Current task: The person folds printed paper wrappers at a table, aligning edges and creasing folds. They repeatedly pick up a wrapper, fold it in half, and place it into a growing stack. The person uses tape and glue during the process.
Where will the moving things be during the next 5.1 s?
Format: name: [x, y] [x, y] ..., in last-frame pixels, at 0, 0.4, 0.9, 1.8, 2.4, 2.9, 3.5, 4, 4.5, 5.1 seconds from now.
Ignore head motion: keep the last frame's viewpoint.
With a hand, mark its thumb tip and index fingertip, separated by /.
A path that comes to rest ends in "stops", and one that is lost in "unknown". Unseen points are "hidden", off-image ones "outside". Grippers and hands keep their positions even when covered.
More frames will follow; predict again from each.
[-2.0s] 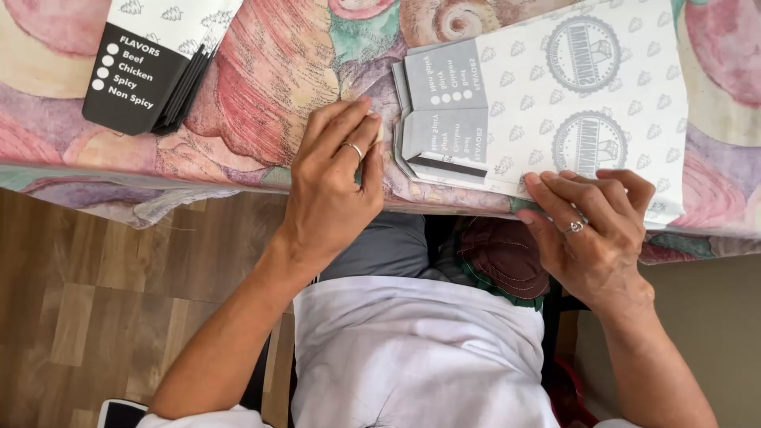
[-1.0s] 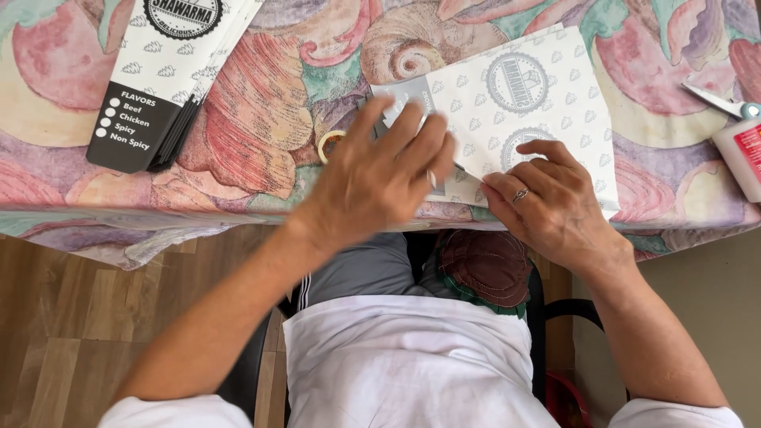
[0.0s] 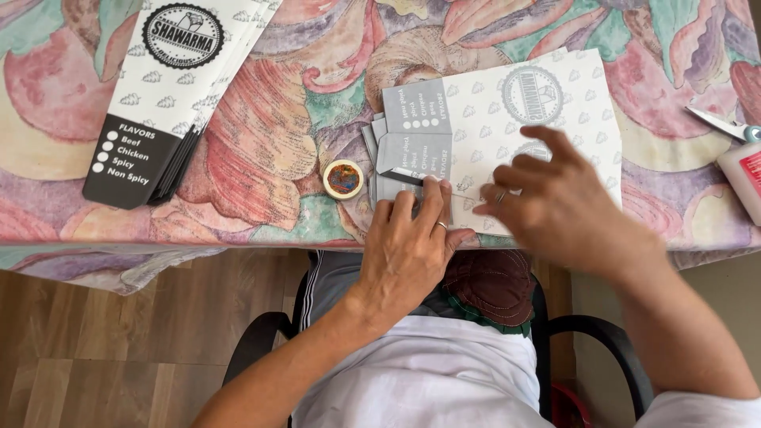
printed shawarma paper wrapper: [505, 143] [506, 150] [496, 164] [512, 166] [524, 171] [526, 171] [527, 172] [527, 173] [522, 173] [511, 173]
left hand: [474, 229]/[442, 189] [476, 233]/[445, 181] [476, 233]/[443, 182] [430, 166]/[412, 210] [432, 169]/[418, 196] [419, 169]/[434, 185] [436, 178]/[445, 201] [454, 188]/[460, 199] [465, 190]/[475, 187] [526, 281]/[511, 193]
right hand: [472, 203]/[492, 204] [481, 70]/[478, 68] [511, 95]/[527, 113] [482, 190]/[488, 201] [586, 223]/[582, 220] [580, 225]/[589, 222] [604, 225]/[610, 234] [607, 229]/[607, 228] [591, 225]/[584, 219] [603, 236]/[570, 226]

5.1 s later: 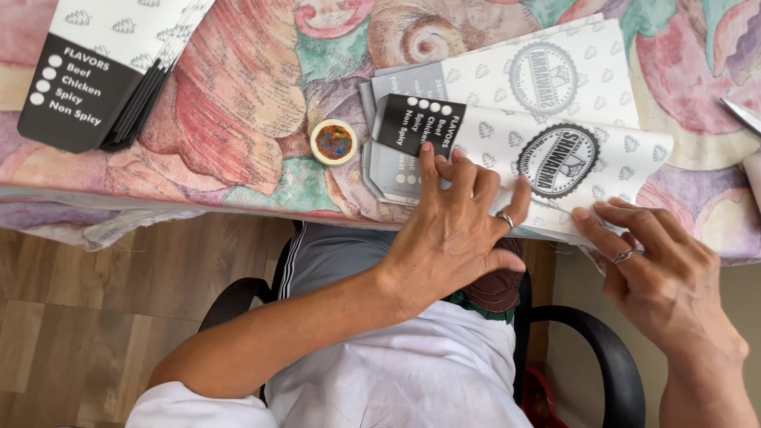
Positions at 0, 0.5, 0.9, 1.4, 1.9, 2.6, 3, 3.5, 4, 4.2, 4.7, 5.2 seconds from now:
printed shawarma paper wrapper: [523, 155] [566, 148] [509, 165] [527, 168] [519, 166] [526, 175] [518, 154] [524, 181] [532, 159] [527, 158] outside outside
small round jar with cream lid: [334, 141] [334, 141] [483, 130] [439, 117] [423, 112] [407, 117] [636, 133] [402, 109] [673, 139] [667, 139] [672, 138] [673, 141]
left hand: [523, 273]/[521, 177] [514, 215]/[515, 169] [458, 203]/[516, 181] [461, 203]/[518, 183] [451, 204]/[523, 182] [457, 207]/[528, 186] [447, 203]/[525, 183] [468, 227]/[519, 203] [480, 174]/[513, 179] [473, 160]/[535, 179] outside [197, 54]/[131, 12]
right hand: [612, 232]/[578, 219] [368, 180]/[354, 135] [475, 144]/[466, 125] [440, 134]/[427, 114] [427, 131]/[412, 113] [411, 133]/[400, 125] [639, 155]/[646, 129] [406, 142]/[397, 125] [671, 153]/[681, 129] [662, 157]/[679, 124] [660, 152]/[677, 120] [662, 154]/[682, 124]

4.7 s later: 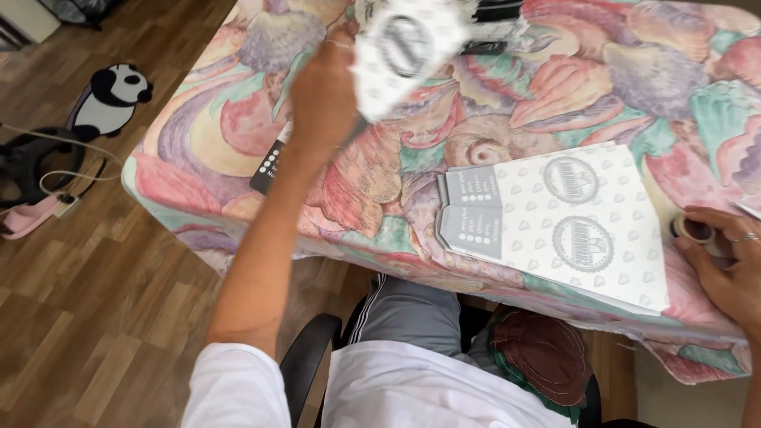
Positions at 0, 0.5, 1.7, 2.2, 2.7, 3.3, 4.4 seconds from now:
printed shawarma paper wrapper: [386, 65] [329, 112] [323, 114] stops
left hand: [338, 75]/[350, 52] [338, 151]/[308, 129] [335, 165]/[307, 118] [483, 266]/[498, 231] [497, 260]/[485, 248] [484, 230]/[490, 246] [471, 226]/[454, 233]
right hand: [683, 239]/[689, 213] [684, 240]/[694, 215] [558, 273]/[554, 257] [565, 271]/[555, 259] [564, 267]/[557, 258] [533, 263]/[540, 254] [515, 242]/[519, 249]

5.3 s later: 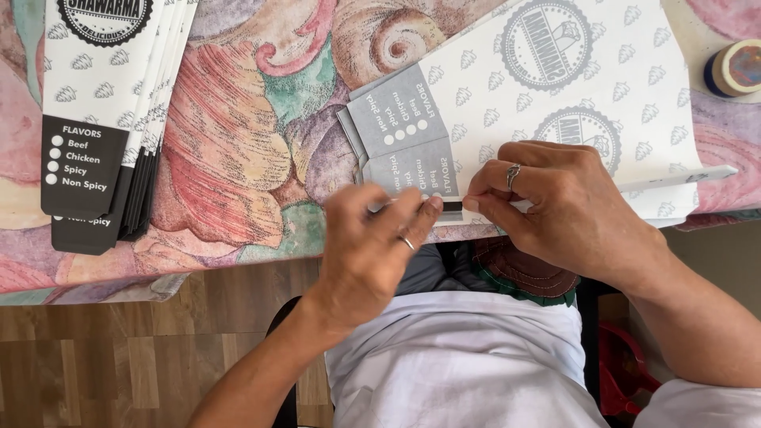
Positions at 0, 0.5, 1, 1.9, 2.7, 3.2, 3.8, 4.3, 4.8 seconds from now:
printed shawarma paper wrapper: [529, 117] [538, 122] [533, 120] [541, 124] [548, 124] [565, 132] [566, 125] [558, 124] [552, 123]
small round jar with cream lid: [737, 69] [737, 69] [737, 69] [737, 69] [737, 69] [737, 69] [648, 208] [720, 206] [623, 215]
left hand: [430, 213]/[421, 202] [454, 240]/[458, 205] [472, 263]/[493, 198] [427, 215]/[566, 202] [432, 214]/[565, 203] [434, 220]/[570, 207] [448, 218]/[579, 199] [452, 223]/[577, 206] [442, 221]/[577, 205]
right hand: [470, 189]/[475, 199] [541, 204]/[544, 198] [523, 196]/[530, 193] [576, 193]/[577, 187] [613, 194]/[640, 190] outside [635, 230]/[649, 214] [695, 231]/[728, 216] [612, 245]/[625, 218]

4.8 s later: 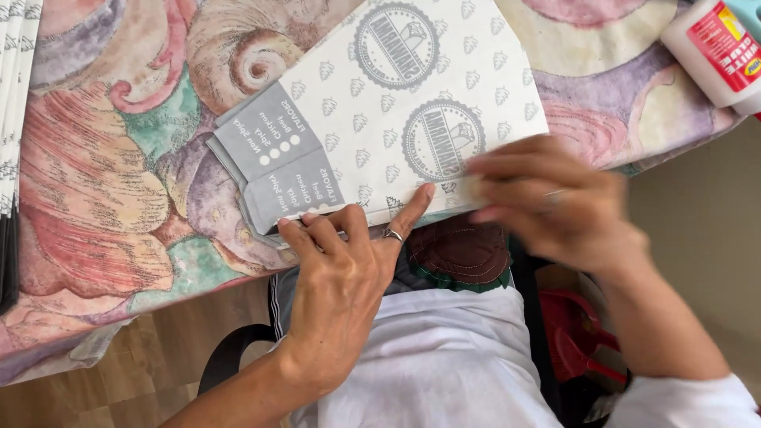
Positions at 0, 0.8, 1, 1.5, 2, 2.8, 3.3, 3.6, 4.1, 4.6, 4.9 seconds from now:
printed shawarma paper wrapper: [390, 117] [386, 119] [383, 118] [365, 119] [368, 130] [378, 117] [376, 117] [372, 120] [387, 126] [381, 132] [387, 121]
small round jar with cream lid: [478, 190] [512, 185] [442, 202] [366, 213] [317, 214] [349, 212] [370, 210] [197, 213] [188, 216] stops
left hand: [322, 226]/[436, 188] [334, 224]/[432, 184] [299, 224]/[362, 199] [330, 236]/[320, 202] [366, 250]/[325, 215] [299, 240]/[297, 224] [385, 220]/[359, 207] [204, 227]/[190, 211] [285, 214]/[280, 237] [268, 214]/[267, 232] [315, 242]/[313, 225]
right hand: [477, 219]/[479, 193] [509, 204]/[518, 195] [446, 233]/[443, 204] [370, 243]/[359, 204] [357, 246]/[356, 207] [391, 215]/[382, 207] [396, 214]/[388, 208] [389, 219]/[379, 206] [392, 208]/[389, 208] [383, 203]/[384, 200] [376, 201]/[380, 200]

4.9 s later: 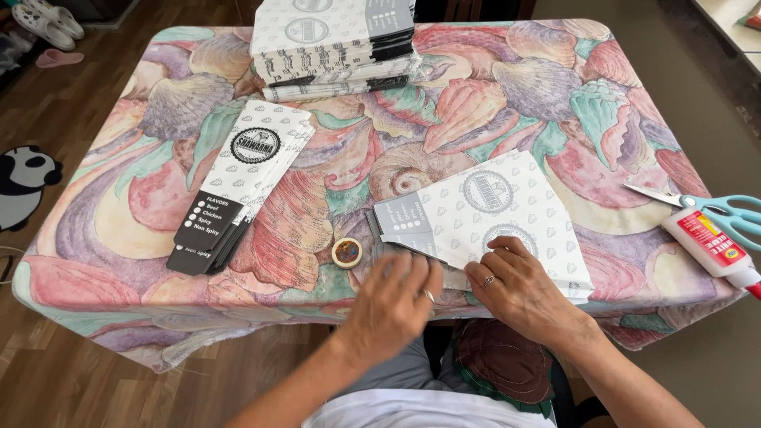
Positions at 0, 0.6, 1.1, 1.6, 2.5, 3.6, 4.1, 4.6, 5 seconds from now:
printed shawarma paper wrapper: [487, 224] [481, 208] [472, 212] [478, 223] [473, 234] [476, 230] [482, 234] stops
left hand: [430, 279]/[437, 264] [441, 301]/[428, 279] [449, 280]/[426, 243] [454, 289]/[427, 247] [440, 273]/[425, 254] [410, 238]/[397, 270] [402, 239]/[415, 245] [410, 243]/[426, 248] [421, 248]/[438, 249]
right hand: [468, 271]/[472, 270] [467, 251]/[463, 251] [444, 259]/[456, 253] [452, 170]/[453, 170] [451, 255]/[456, 253] [484, 261]/[480, 261] [542, 280]/[543, 277] [543, 281]/[545, 274] [549, 281]/[544, 274]

